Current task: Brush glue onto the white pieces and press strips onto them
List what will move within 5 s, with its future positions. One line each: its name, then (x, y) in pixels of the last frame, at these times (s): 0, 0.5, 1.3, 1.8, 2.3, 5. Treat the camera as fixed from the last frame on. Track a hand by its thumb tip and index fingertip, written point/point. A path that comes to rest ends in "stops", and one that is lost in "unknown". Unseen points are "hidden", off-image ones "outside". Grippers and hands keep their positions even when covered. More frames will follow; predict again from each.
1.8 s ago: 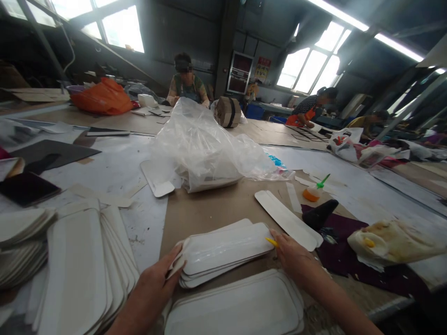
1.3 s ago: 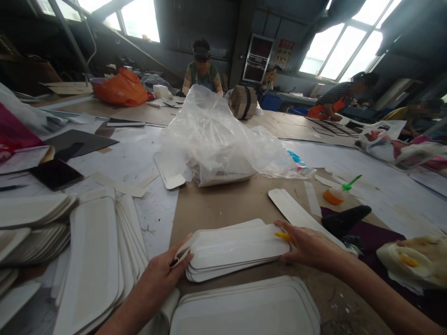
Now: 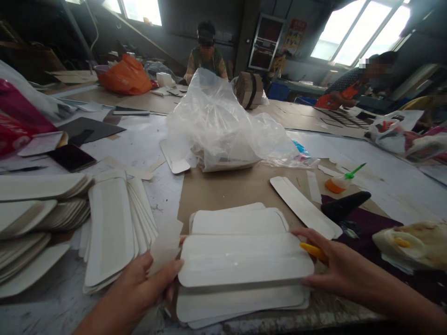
yellow-handled glue brush: (314, 251) (306, 277) (235, 324) outside (240, 303) (291, 273)
bunch of thin white strips: (165, 248) (166, 275) (179, 333) outside outside hidden
white rounded piece: (245, 259) (242, 284) (234, 285) stops
thin white strip: hidden hidden (202, 295) (243, 304) outside (232, 285)
left hand: (186, 252)/(185, 237) (178, 293)/(181, 270) outside/(217, 333) outside outside unknown
right hand: (303, 267)/(288, 227) (306, 300)/(292, 251) (204, 288)/(218, 295) (242, 295)/(246, 298) (221, 308)/(244, 326) (287, 274)/(294, 282)

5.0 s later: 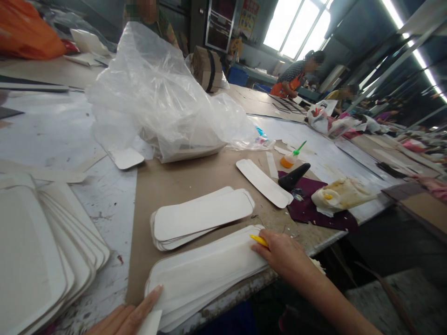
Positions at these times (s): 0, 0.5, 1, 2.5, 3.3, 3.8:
yellow-handled glue brush: (260, 241) (279, 246) hidden (289, 267) (284, 215) (194, 211)
bunch of thin white strips: hidden hidden outside hidden (128, 267) (140, 235)
white rounded piece: (208, 269) (208, 269) (222, 268) (206, 289) (205, 273) (205, 273)
thin white strip: (208, 269) (212, 268) (225, 265) (206, 288) (205, 275) (205, 275)
right hand: (257, 243)/(262, 247) (275, 243)/(269, 245) unknown

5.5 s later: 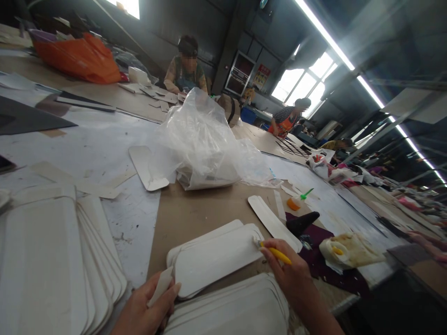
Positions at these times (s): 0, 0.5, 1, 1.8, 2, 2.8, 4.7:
yellow-handled glue brush: (274, 251) (228, 269) (244, 260) (248, 273) (267, 272) (289, 293) (246, 267)
bunch of thin white strips: (161, 287) (163, 282) (161, 282) (158, 288) (159, 289) (151, 296) outside
left hand: (183, 281)/(176, 297) (179, 280)/(174, 292) (178, 278)/(173, 291) (183, 280)/(174, 294) (183, 281)/(174, 292) (180, 295)/(169, 291) outside
right hand: (266, 251)/(264, 250) (225, 263)/(223, 268) (230, 255)/(232, 257) (248, 267)/(243, 267) (256, 269)/(252, 265) (266, 287)/(259, 293) (229, 284)/(245, 288)

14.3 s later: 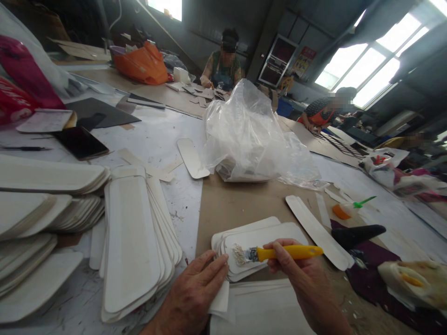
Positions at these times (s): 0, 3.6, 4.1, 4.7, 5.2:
yellow-handled glue brush: (276, 253) hidden hidden (288, 254) (251, 240)
bunch of thin white strips: (220, 298) hidden hidden (239, 321) (230, 303)
thin white strip: hidden hidden hidden (285, 277) (259, 257)

